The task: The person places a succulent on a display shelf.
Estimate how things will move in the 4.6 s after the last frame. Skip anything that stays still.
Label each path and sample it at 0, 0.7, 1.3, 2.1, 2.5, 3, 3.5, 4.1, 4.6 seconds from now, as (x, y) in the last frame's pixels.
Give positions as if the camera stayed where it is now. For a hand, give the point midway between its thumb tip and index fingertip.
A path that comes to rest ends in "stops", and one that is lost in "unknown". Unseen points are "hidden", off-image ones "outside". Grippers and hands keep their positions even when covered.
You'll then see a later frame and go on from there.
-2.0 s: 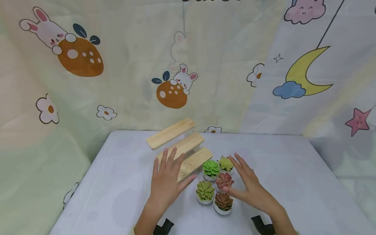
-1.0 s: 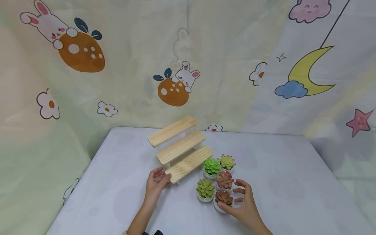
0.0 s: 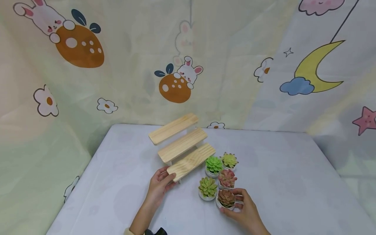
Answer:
brown succulent in round white pot: (226, 200) (225, 203) (225, 204) (222, 195) (220, 187) (209, 175) (202, 164) (192, 153) (182, 142)
right hand: (228, 200) (226, 205) (226, 204) (224, 195) (221, 188) (212, 177) (204, 166) (195, 153) (185, 143)

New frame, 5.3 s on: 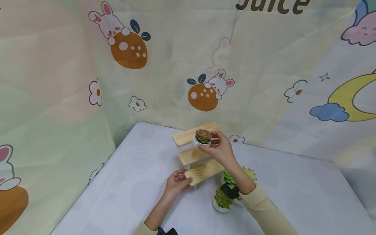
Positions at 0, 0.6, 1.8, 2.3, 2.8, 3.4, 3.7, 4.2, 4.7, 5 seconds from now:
brown succulent in round white pot: (203, 138) (196, 131) stops
right hand: (204, 140) (198, 132) (197, 131) (205, 133) (215, 139) (226, 154) (234, 161) (245, 174) (253, 190) (248, 194)

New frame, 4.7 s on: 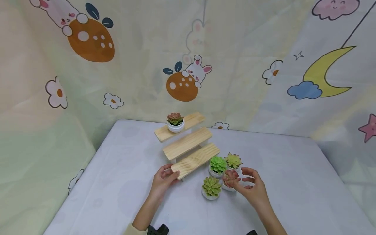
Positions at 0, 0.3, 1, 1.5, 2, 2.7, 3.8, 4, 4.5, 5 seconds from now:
pink succulent in square white pot: (230, 180) (231, 180) (231, 180) (234, 180) (229, 172) (222, 153) (210, 130) (207, 127) (203, 121) (197, 116)
right hand: (239, 176) (235, 180) (233, 182) (236, 181) (231, 173) (224, 153) (213, 131) (209, 128) (205, 121) (199, 115)

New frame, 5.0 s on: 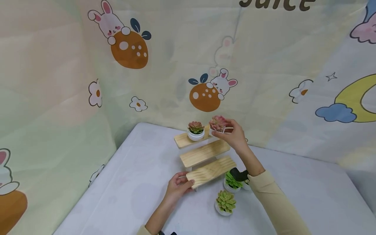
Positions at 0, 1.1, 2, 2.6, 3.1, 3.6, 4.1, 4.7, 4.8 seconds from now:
right hand: (220, 125) (215, 123) (226, 128) (239, 138) (252, 154) (258, 168) (254, 182) stops

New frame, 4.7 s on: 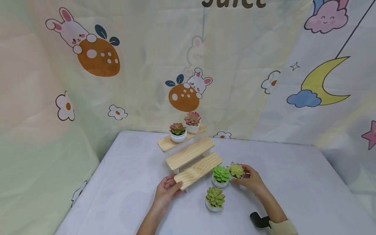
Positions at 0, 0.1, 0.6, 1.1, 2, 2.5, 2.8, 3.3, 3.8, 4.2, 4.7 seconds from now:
pale yellow-green succulent in white pot: (236, 172) (236, 172) (241, 167) (236, 161) (212, 155) (199, 153) (192, 152) (185, 152) stops
right hand: (237, 174) (237, 174) (242, 169) (238, 162) (213, 155) (200, 154) (193, 152) (187, 152) (187, 152) (193, 153) (209, 155)

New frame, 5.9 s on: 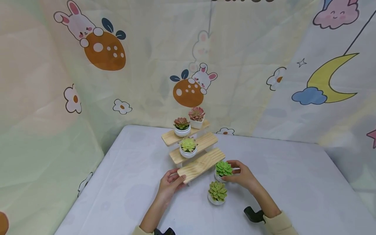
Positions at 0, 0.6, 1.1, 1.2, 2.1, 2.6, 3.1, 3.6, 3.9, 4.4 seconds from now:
bright green succulent in white pot: (223, 171) (223, 171) (224, 171) (225, 170) (224, 149) (215, 141) (209, 138) stops
right hand: (226, 171) (225, 174) (225, 174) (227, 173) (225, 150) (216, 143) (211, 139) (209, 137) (210, 137) (214, 142)

